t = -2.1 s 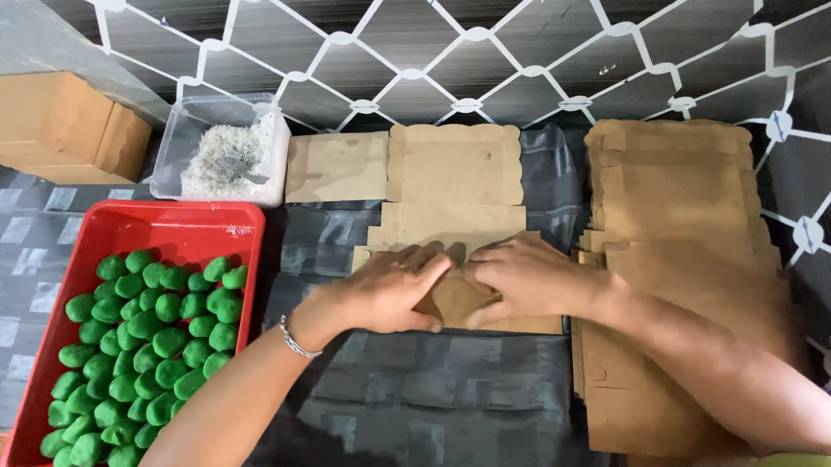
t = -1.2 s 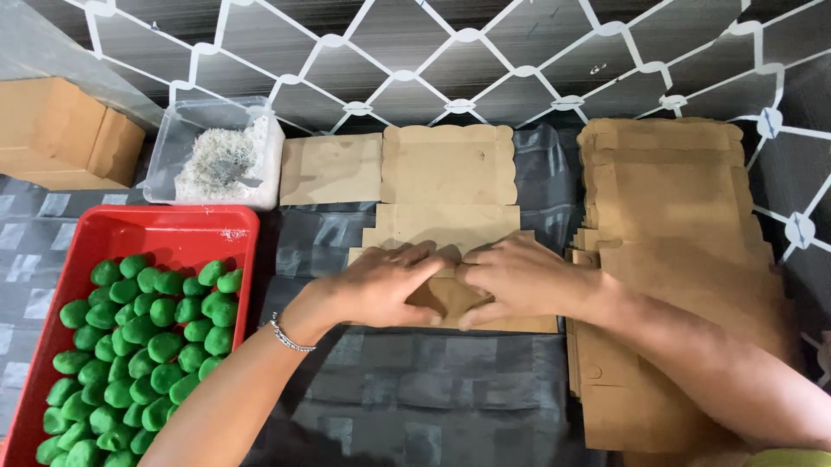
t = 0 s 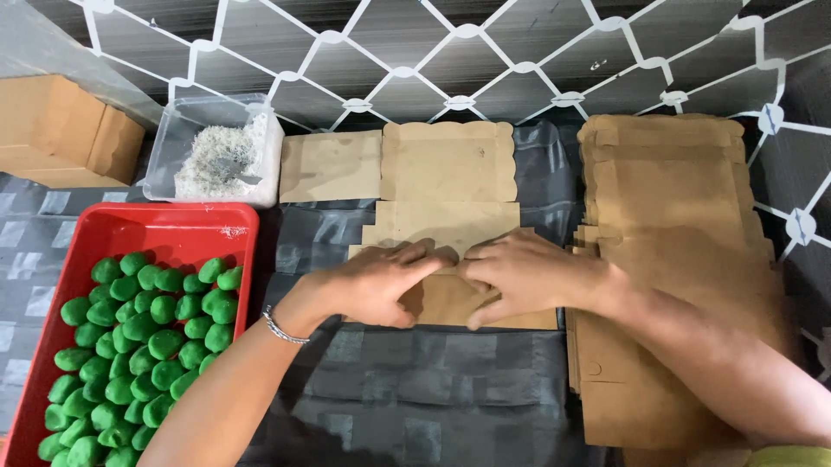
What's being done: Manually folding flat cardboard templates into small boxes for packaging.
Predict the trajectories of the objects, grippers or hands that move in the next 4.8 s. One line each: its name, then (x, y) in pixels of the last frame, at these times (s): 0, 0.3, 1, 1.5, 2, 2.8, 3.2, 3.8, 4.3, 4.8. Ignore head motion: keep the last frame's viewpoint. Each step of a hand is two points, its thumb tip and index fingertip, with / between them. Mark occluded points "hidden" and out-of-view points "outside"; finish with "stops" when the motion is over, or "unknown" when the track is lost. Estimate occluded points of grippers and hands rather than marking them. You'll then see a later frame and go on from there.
left hand: (418, 320)/(451, 257) (431, 323)/(451, 256) (421, 317)/(450, 259) (406, 323)/(449, 268) (380, 317)/(444, 277) (404, 322)/(448, 269) (427, 311)/(454, 256) (424, 318)/(453, 257) (432, 316)/(453, 259) (421, 322)/(452, 260)
right hand: (465, 326)/(489, 295) (465, 327)/(485, 294) (474, 334)/(491, 291) (478, 331)/(486, 290) (508, 329)/(492, 296) (458, 328)/(487, 289) (457, 325)/(489, 287) (467, 330)/(487, 288) (470, 334)/(490, 290) (465, 327)/(490, 292)

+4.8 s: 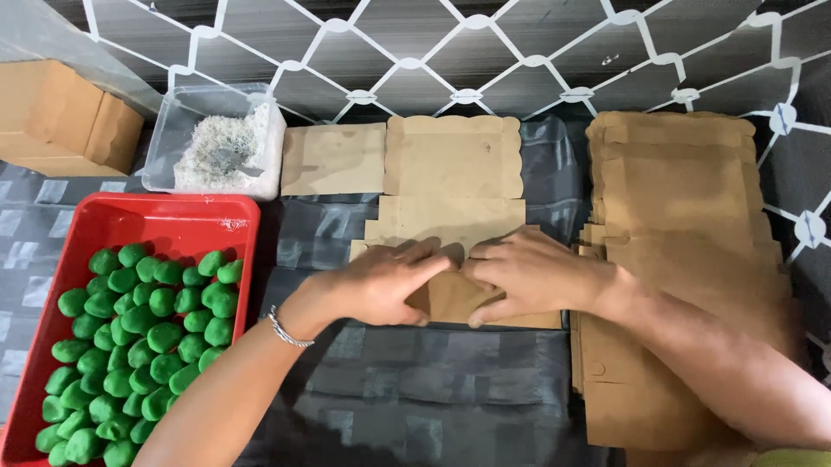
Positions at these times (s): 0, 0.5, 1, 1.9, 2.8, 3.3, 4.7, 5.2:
left hand: (424, 319)/(457, 257) (424, 310)/(460, 252) (448, 323)/(457, 259) (389, 319)/(447, 265) (434, 326)/(456, 250) (437, 322)/(461, 239) (441, 324)/(461, 237) (445, 316)/(459, 234)
right hand: (468, 325)/(494, 290) (476, 329)/(499, 291) (462, 333)/(492, 290) (508, 330)/(500, 296) (480, 334)/(505, 300) (476, 330)/(508, 300) (476, 329)/(510, 299) (466, 321)/(506, 293)

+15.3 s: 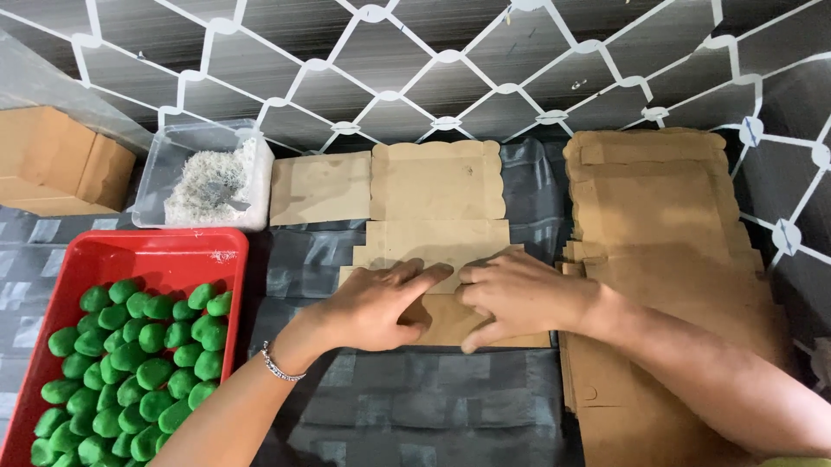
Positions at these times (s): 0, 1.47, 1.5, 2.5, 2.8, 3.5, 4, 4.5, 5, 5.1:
left hand: (425, 330)/(447, 267) (402, 331)/(438, 288) (401, 331)/(440, 285) (382, 344)/(441, 287) (380, 343)/(442, 286) (408, 336)/(443, 281) (421, 340)/(441, 288) (408, 345)/(442, 285) (407, 347)/(441, 289) (398, 344)/(441, 287)

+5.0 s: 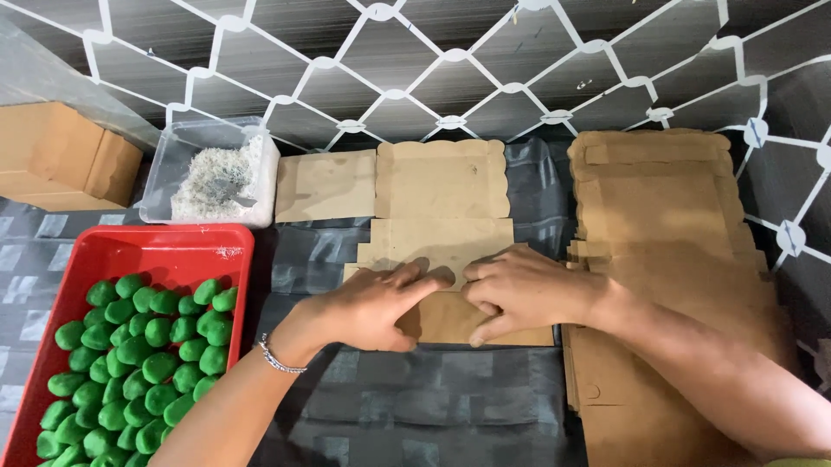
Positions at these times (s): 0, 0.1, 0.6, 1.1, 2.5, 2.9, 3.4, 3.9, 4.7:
left hand: (411, 345)/(445, 287) (402, 341)/(445, 286) (396, 336)/(447, 281) (414, 332)/(448, 276) (410, 342)/(444, 285) (391, 346)/(445, 286) (424, 349)/(445, 285) (423, 342)/(445, 281) (434, 337)/(451, 275)

